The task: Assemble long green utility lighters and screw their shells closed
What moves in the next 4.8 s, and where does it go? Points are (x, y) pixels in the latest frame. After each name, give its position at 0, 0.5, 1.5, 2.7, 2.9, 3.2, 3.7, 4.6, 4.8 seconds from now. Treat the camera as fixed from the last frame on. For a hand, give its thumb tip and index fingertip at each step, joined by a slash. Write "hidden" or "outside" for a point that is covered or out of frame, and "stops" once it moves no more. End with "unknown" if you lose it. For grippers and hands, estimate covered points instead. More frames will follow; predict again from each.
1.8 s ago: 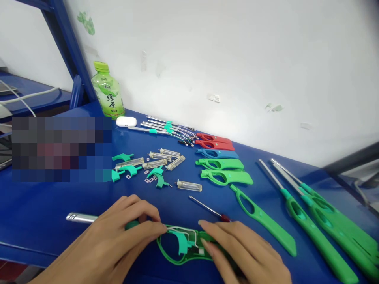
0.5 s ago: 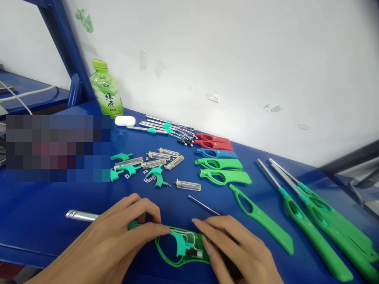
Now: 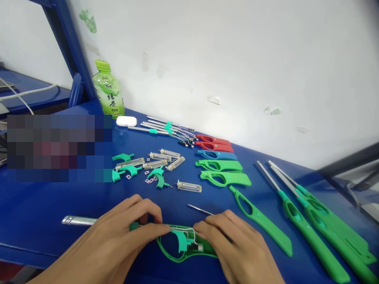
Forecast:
open green lighter body with metal nozzle: (176, 240) (175, 237) (176, 239) (175, 242) (173, 244) (173, 245) (176, 243) (172, 230) (172, 230)
left hand: (136, 225)/(172, 226) (141, 219)/(178, 223) (146, 218)/(173, 233) (137, 232)/(170, 224) (135, 237)/(168, 224) (137, 232)/(168, 229) (134, 236)/(170, 226) (140, 178)/(145, 177) (148, 178)/(146, 178)
right hand: (211, 231)/(195, 228) (211, 223)/(194, 226) (204, 217)/(194, 222) (195, 236)/(187, 242) (186, 245)/(181, 250) (184, 250)/(181, 254) (205, 225)/(197, 231) (188, 187)/(188, 187) (195, 183)/(194, 184)

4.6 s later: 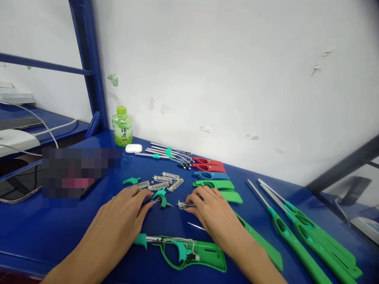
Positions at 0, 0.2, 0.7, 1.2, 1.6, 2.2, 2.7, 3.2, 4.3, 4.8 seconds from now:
open green lighter body with metal nozzle: (175, 250) (175, 250) (175, 250) (175, 250) (175, 250) (175, 250) (175, 250) (175, 250) (188, 251) (190, 252)
clear gas canister: (188, 205) (193, 203) (202, 191) (191, 195) (191, 198) (191, 199) (190, 201) (188, 204) (215, 240) (212, 239)
small metal valve lever: hidden hidden (150, 198) (178, 193) (181, 194) (181, 191) (181, 192) (180, 195) hidden hidden
left hand: (147, 198)/(150, 198) (153, 198)/(151, 199) (144, 196)/(144, 202) (172, 189)/(175, 199) (171, 187)/(179, 198) (175, 183)/(179, 196) (174, 184)/(179, 196) (165, 187)/(178, 197) (189, 238)/(194, 250) (186, 229)/(195, 244)
right hand: (187, 206)/(188, 205) (193, 202)/(193, 202) (203, 193)/(200, 190) (195, 196)/(188, 196) (193, 205)/(187, 197) (195, 203)/(186, 196) (192, 207)/(184, 199) (187, 210)/(178, 200) (215, 242)/(204, 243) (210, 239)/(207, 243)

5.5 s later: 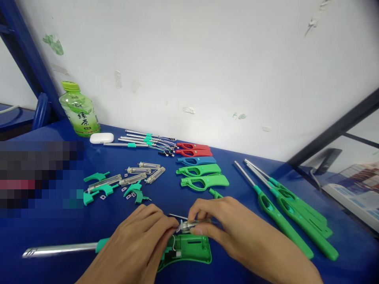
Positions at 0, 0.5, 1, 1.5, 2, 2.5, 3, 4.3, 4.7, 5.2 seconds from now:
clear gas canister: (191, 226) (192, 226) (193, 227) (193, 227) (193, 228) (196, 222) (194, 223) (194, 236) stops
left hand: (164, 224)/(178, 234) (163, 224)/(178, 233) (166, 225)/(179, 236) (163, 227)/(167, 251) (161, 226)/(165, 253) (166, 219)/(179, 222) (166, 219)/(177, 228) (165, 242)/(168, 236) (163, 243)/(170, 237) (162, 244)/(175, 235)
right hand: (192, 227)/(189, 232) (193, 227)/(189, 231) (192, 230)/(187, 235) (192, 228)/(185, 238) (192, 230)/(185, 237) (191, 225)/(188, 227) (190, 228)/(188, 242) (194, 240)/(190, 243) (190, 235)/(188, 244) (192, 232)/(188, 247)

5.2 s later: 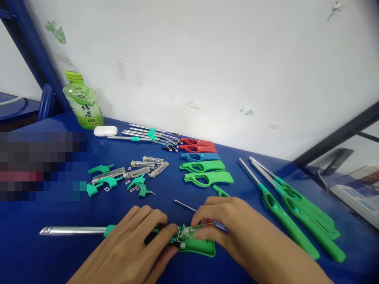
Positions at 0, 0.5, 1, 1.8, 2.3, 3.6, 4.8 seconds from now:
green lighter shell cover: (222, 192) (222, 192) (222, 192) (222, 192) (222, 192) (222, 192) (243, 214)
left hand: (166, 238)/(178, 230) (178, 244)/(179, 228) (173, 241)/(172, 240) (178, 243)/(176, 238) (174, 240)/(174, 239) (167, 239)/(176, 232) (166, 242)/(177, 230)
right hand: (195, 227)/(191, 241) (194, 225)/(189, 229) (194, 221)/(191, 227) (194, 224)/(193, 227) (195, 225)/(192, 227) (198, 233)/(179, 225) (245, 223)/(240, 201)

